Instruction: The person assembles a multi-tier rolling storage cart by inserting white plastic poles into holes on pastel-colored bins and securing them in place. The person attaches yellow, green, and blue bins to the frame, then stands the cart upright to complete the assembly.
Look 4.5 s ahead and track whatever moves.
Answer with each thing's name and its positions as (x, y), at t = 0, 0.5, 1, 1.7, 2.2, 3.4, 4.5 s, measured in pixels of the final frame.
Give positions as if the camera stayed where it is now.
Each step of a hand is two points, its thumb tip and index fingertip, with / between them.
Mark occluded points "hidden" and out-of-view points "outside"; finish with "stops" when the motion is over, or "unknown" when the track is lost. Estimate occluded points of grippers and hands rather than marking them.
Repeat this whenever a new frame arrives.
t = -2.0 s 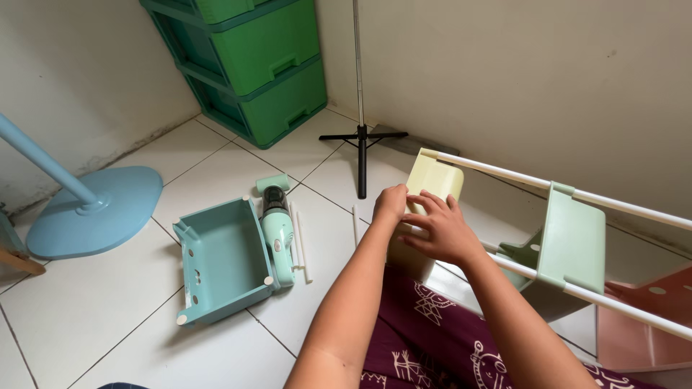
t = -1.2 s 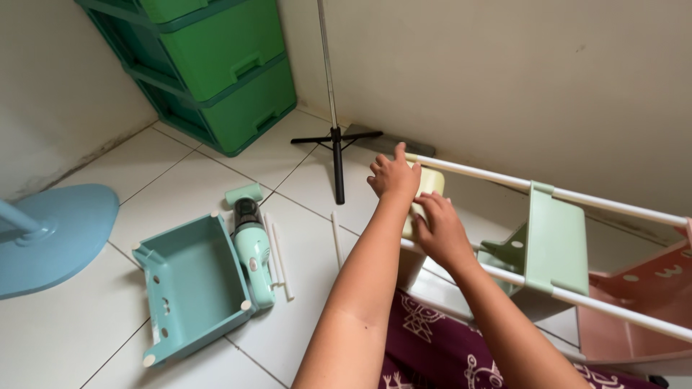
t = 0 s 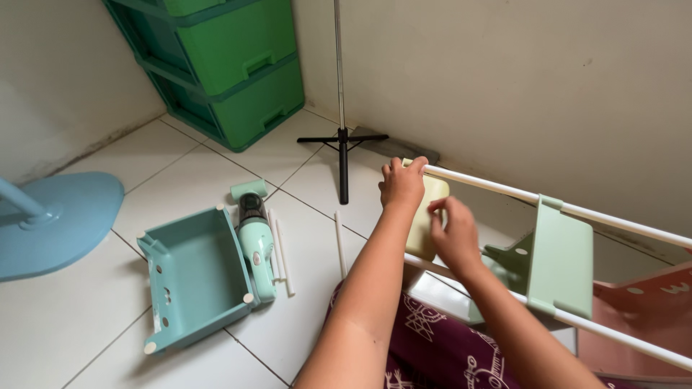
left hand: (422, 170)/(424, 163) (421, 172)/(411, 158) (414, 170)/(406, 172) (414, 169)/(407, 171) stops
right hand: (433, 214)/(433, 210) (428, 172)/(427, 167) (428, 169)/(429, 171) (428, 169)/(429, 172) (428, 171)/(429, 170) (429, 169)/(429, 167) (429, 162)/(435, 169)

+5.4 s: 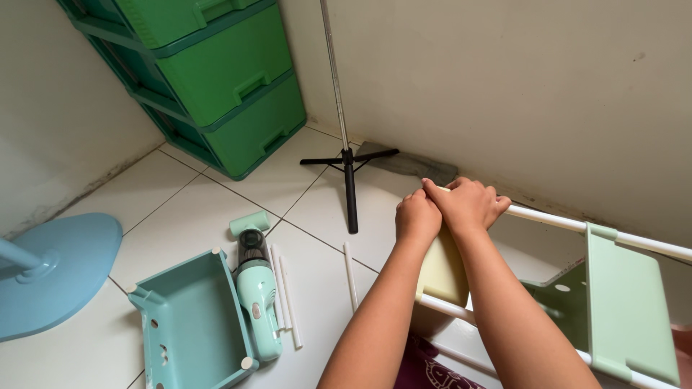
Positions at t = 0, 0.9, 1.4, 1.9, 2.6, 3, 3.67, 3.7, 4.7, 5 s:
pastel multi-tier storage cart: (619, 303) (620, 303) (620, 302) (620, 302) (620, 308) (623, 303) (624, 308) (623, 308) (616, 268) (615, 265)
left hand: (428, 196)/(429, 198) (429, 197)/(429, 200) (430, 197)/(431, 200) (430, 194)/(430, 201) (432, 195)/(429, 197) (431, 222)/(425, 228) (424, 226)/(428, 233) (424, 226)/(428, 233) (427, 211)/(424, 225) (427, 209)/(425, 224)
right hand: (426, 184)/(448, 197) (434, 189)/(457, 182) (431, 186)/(451, 193) (429, 186)/(451, 193) (447, 178)/(454, 181) (474, 282)/(485, 278) (468, 311)/(482, 315) (468, 311)/(481, 314) (478, 280)/(495, 282) (478, 278)/(495, 279)

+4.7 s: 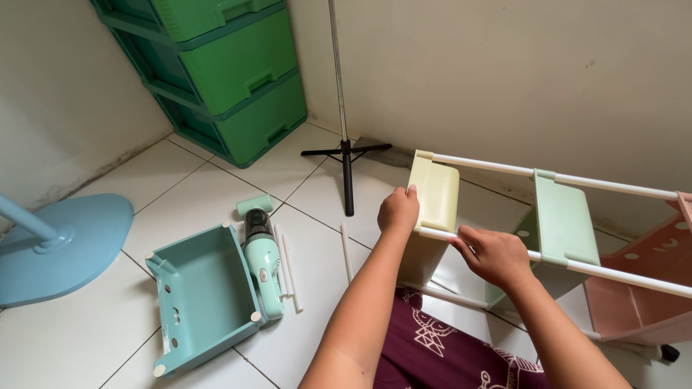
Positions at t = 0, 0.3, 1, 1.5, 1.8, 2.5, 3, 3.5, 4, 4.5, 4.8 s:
pastel multi-tier storage cart: (559, 227) (558, 225) (560, 222) (560, 223) (560, 227) (539, 229) (548, 218) (564, 234) (573, 241) stops
white plastic pole: (347, 257) (347, 257) (347, 257) (347, 257) (347, 257) (347, 257) (336, 253) (349, 219) (350, 232) stops
left hand: (411, 188)/(408, 201) (411, 186)/(409, 200) (412, 184)/(410, 200) (414, 183)/(410, 194) (386, 197)/(391, 206) (366, 284)/(363, 274) (350, 276)/(346, 273) (381, 227)/(378, 225) (391, 232)/(382, 229) stops
right hand: (452, 239)/(466, 242) (452, 237)/(466, 240) (452, 235)/(468, 237) (461, 227)/(469, 233) (459, 224)/(466, 216) (401, 221)/(398, 203) (406, 222)/(400, 201) (408, 234)/(408, 217) (413, 249)/(411, 221) stops

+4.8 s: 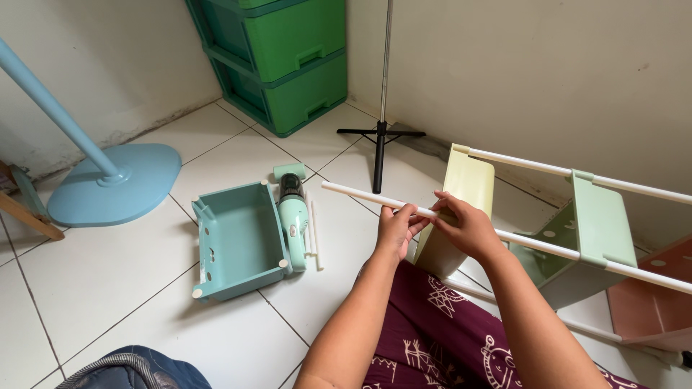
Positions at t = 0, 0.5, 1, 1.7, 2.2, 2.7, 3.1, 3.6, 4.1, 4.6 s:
left hand: (413, 206)/(405, 204) (416, 207)/(409, 205) (414, 206)/(416, 209) (421, 208)/(421, 211) (424, 204)/(409, 194) (419, 220)/(411, 211) (420, 219)/(412, 213) (420, 222)/(403, 222) (423, 222)/(406, 227) (429, 224)/(411, 227)
right hand: (436, 221)/(436, 194) (434, 221)/(436, 204) (436, 223)/(436, 195) (433, 221)/(437, 211) (428, 221)/(435, 213) (434, 232)/(439, 199) (431, 232)/(451, 192) stops

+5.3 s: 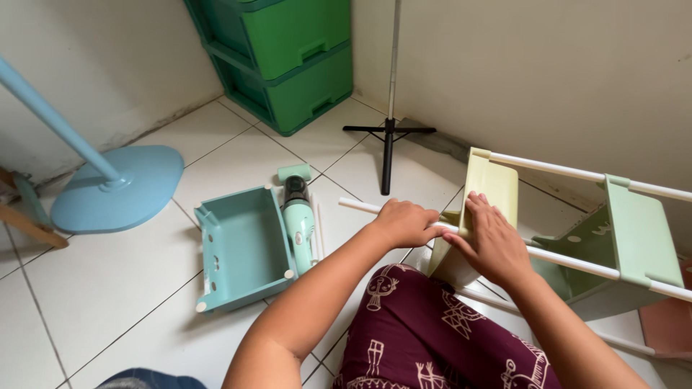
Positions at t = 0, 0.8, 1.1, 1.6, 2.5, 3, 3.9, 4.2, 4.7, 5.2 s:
pastel multi-tier storage cart: (629, 240) (550, 252) (550, 252) (550, 252) (550, 252) (550, 252) (637, 249) (656, 265) (647, 268) (656, 270)
white plastic pole: (398, 215) (439, 272) stops
white plastic pole: (320, 233) (320, 233) (320, 233) (320, 233) (334, 223) (333, 218) (363, 134) (424, 147) (413, 182) (419, 180)
left hand: (443, 231)/(432, 223) (319, 223)/(318, 217) (312, 247)/(311, 239) (334, 253)/(324, 245) (339, 251)/(330, 247) (345, 247)/(346, 240) (358, 170)/(353, 161) (411, 167)/(407, 157) (429, 184)/(429, 178) (439, 185)/(435, 180)
right hand: (446, 235)/(472, 199) (336, 245)/(323, 212) (331, 264)/(327, 230) (348, 256)/(349, 227) (349, 254)/(350, 230) (350, 260)/(334, 244) (467, 219)/(477, 179) (480, 232)/(486, 211) (475, 188)/(487, 172) (482, 186)/(483, 178)

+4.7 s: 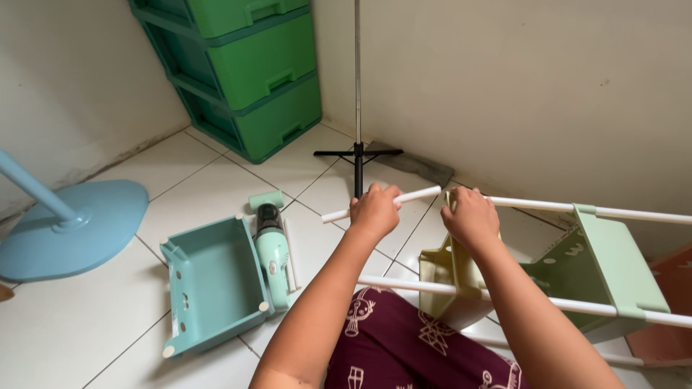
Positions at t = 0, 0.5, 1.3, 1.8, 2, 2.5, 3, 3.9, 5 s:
pastel multi-tier storage cart: (605, 270) (613, 272) (620, 282) (630, 287) (630, 288) (631, 290) (628, 292) (626, 285) (602, 239)
white plastic pole: (382, 204) (388, 203) (393, 208) (402, 212) (402, 213) (405, 212) (407, 212) (408, 206) (386, 206)
left hand: (399, 204)/(399, 198) (409, 205)/(405, 199) (420, 210)/(415, 207) (431, 215)/(426, 213) (432, 215)/(426, 215) (434, 213)/(427, 222) (438, 213)/(427, 219) (442, 207)/(424, 214) (470, 195)/(459, 180)
right hand: (443, 205)/(453, 189) (449, 203)/(449, 195) (454, 214)/(451, 204) (462, 220)/(459, 209) (462, 220)/(461, 211) (462, 219)/(461, 209) (458, 218)/(465, 207) (481, 219)/(506, 217) (477, 251)/(492, 255)

